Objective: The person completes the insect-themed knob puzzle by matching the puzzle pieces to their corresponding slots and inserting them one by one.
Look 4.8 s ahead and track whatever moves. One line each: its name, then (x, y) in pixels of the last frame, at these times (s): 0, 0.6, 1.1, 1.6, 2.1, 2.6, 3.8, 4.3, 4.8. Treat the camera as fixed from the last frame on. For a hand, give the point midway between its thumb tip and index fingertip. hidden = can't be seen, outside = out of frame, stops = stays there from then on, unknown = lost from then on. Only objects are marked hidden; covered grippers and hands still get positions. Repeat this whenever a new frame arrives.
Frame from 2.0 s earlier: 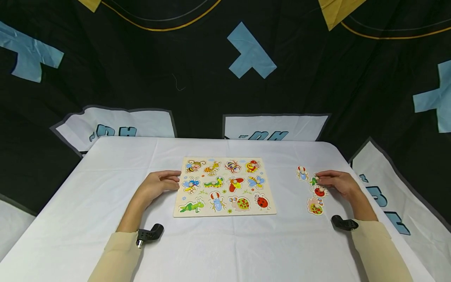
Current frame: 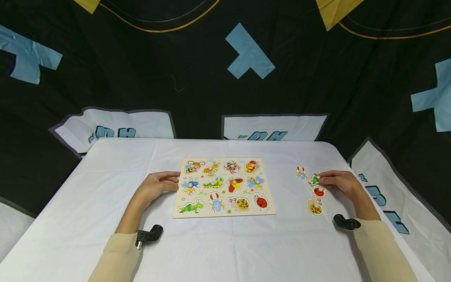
green grasshopper puzzle piece: (315, 179) (306, 174) (291, 171) (277, 172) (262, 175) (246, 178) (210, 192) (200, 200) (192, 205)
right hand: (312, 176) (303, 170) (287, 167) (274, 167) (259, 170) (242, 173) (208, 186) (198, 194) (191, 199)

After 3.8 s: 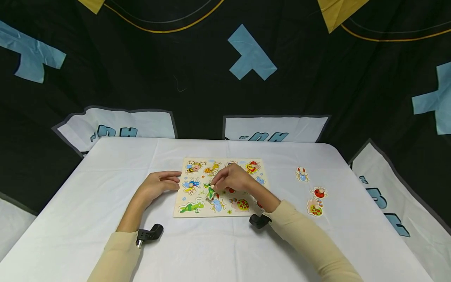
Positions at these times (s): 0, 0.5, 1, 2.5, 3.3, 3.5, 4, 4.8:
green grasshopper puzzle piece: (211, 192) (201, 200) (192, 204) stops
right hand: (208, 186) (199, 193) (192, 199) (188, 205) (203, 190) (213, 183) (235, 173) (265, 160)

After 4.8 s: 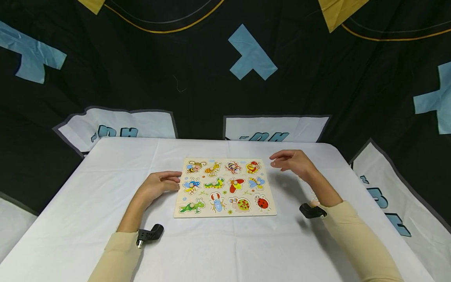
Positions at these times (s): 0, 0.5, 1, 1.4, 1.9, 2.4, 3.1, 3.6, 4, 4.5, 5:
right hand: (265, 160) (285, 157) (294, 159) (298, 162) (299, 167) (297, 170) stops

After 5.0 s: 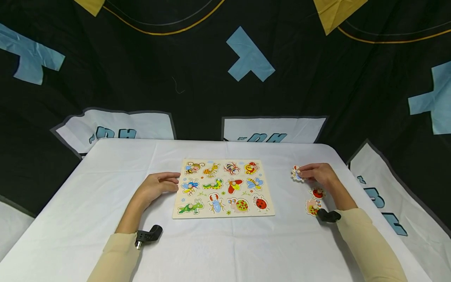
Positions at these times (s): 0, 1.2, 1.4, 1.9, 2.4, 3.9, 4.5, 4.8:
blue stag beetle puzzle piece: (297, 173) (275, 170) (270, 171) (256, 174) (246, 179) (219, 201) (216, 203) (216, 203)
right hand: (293, 170) (271, 167) (265, 168) (252, 172) (241, 176) (215, 198) (212, 201) (212, 201)

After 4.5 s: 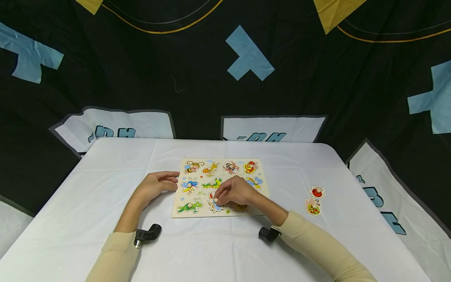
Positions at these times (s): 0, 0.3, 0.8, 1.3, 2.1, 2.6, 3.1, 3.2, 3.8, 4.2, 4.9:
right hand: (211, 201) (211, 201) (210, 201) (210, 201) (223, 187) (241, 179) (263, 171) (267, 170) (291, 170) (301, 174) (309, 180)

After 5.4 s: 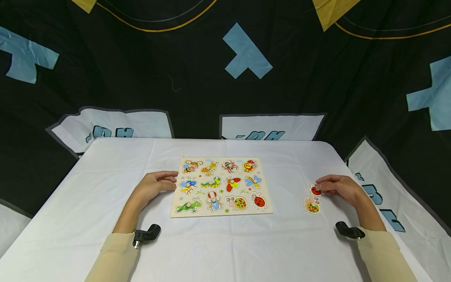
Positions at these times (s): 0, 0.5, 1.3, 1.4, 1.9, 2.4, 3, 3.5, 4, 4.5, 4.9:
yellow spotted snail puzzle piece: (312, 205) (312, 205) (312, 205) (312, 205) (312, 205) (312, 206) (311, 206) (308, 204) (299, 198) (286, 197) (282, 194)
right hand: (309, 183) (309, 185) (308, 192) (307, 194) (307, 202) (306, 203) (305, 203) (303, 200) (294, 195) (282, 194) (278, 190)

